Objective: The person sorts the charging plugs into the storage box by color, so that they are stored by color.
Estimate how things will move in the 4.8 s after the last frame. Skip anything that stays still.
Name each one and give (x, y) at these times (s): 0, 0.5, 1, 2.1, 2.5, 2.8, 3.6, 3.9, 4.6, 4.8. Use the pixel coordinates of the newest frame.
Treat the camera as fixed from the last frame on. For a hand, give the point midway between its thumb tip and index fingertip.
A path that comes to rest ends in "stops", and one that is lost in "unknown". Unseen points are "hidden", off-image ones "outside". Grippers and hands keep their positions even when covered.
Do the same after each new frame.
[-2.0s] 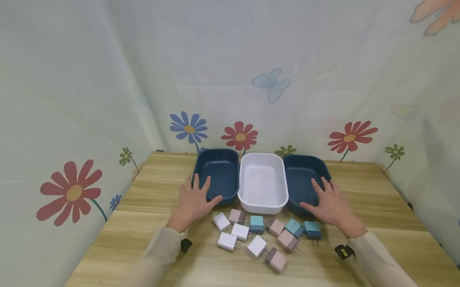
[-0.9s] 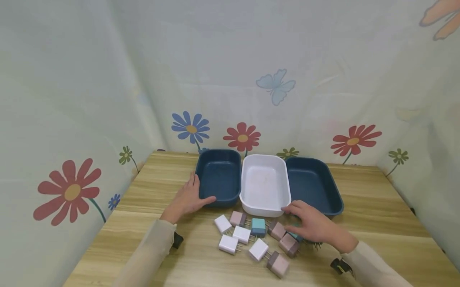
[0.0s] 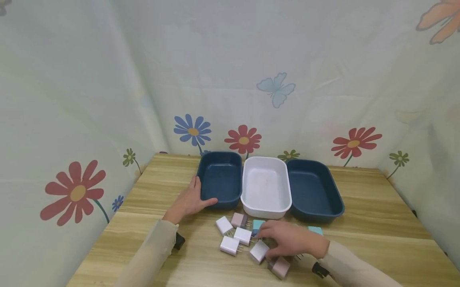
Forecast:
white charging plug: (259, 251) (260, 252) (260, 253) (256, 244) (253, 225) (251, 210) (239, 186) (236, 183) (231, 180) (233, 179)
right hand: (255, 244) (254, 248) (254, 249) (251, 241) (248, 223) (245, 210) (234, 186) (230, 184) (226, 180) (228, 178)

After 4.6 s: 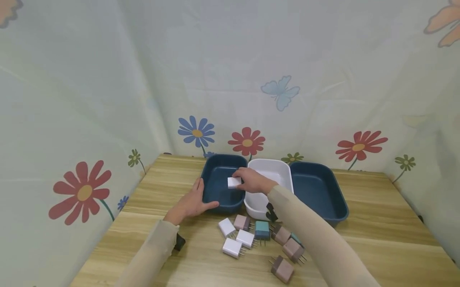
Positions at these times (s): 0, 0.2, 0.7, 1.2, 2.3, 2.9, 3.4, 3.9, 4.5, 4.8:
right hand: (229, 182) (231, 181) (231, 180) (232, 176) (246, 192) (246, 222) (243, 236) (242, 238) (238, 237) (239, 235)

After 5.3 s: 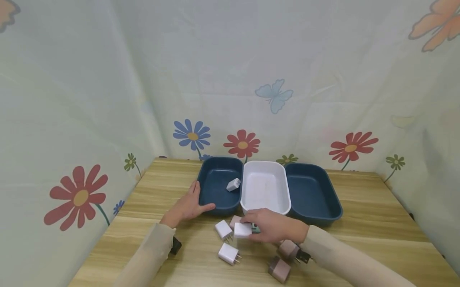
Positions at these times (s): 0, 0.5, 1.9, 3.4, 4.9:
white charging plug: (243, 230) (243, 209) (237, 193) (232, 188) (224, 202)
right hand: (239, 229) (238, 209) (232, 193) (228, 187) (232, 207)

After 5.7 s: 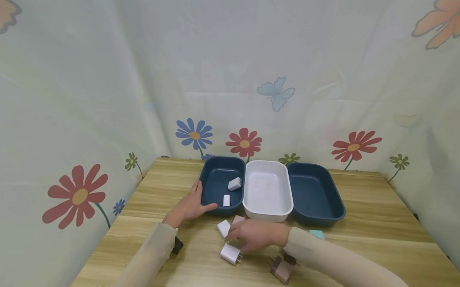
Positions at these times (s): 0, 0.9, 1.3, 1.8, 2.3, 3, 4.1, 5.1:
white charging plug: (230, 254) (230, 254) (234, 249) (237, 233) (239, 213) (235, 189) (229, 180) (213, 197)
right hand: (229, 243) (225, 250) (228, 247) (231, 232) (233, 214) (228, 189) (223, 180) (224, 183)

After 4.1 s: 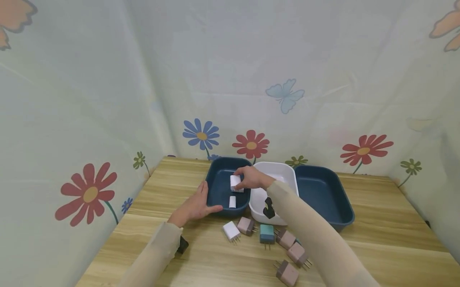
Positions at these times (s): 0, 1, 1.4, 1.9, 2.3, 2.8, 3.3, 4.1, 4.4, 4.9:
white charging plug: (236, 181) (219, 199) stops
white charging plug: (231, 230) (231, 230) (231, 230) (231, 230) (231, 230) (232, 232) (231, 232) (234, 237) (236, 236) (241, 220)
right hand: (229, 181) (231, 184) (232, 199) (231, 222) (231, 229) (229, 229) (226, 230) (229, 233) (231, 231) (235, 219)

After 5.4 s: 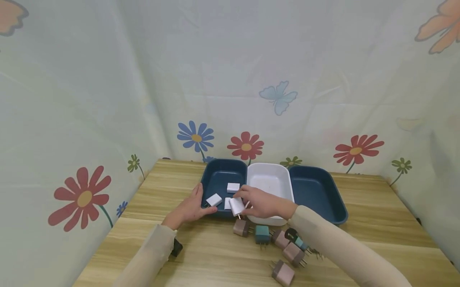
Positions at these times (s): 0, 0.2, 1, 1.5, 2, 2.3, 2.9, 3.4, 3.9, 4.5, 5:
white charging plug: (236, 206) (236, 200) (232, 189) (226, 190) (222, 191) stops
left hand: (205, 194) (206, 194) (206, 195) (205, 194) (205, 194) (205, 194) (210, 194) (231, 198) (246, 198) (247, 194) unknown
right hand: (233, 205) (232, 200) (227, 188) (226, 183) (230, 180) (232, 180) (251, 181) (267, 189) (289, 205) (306, 225) (311, 236)

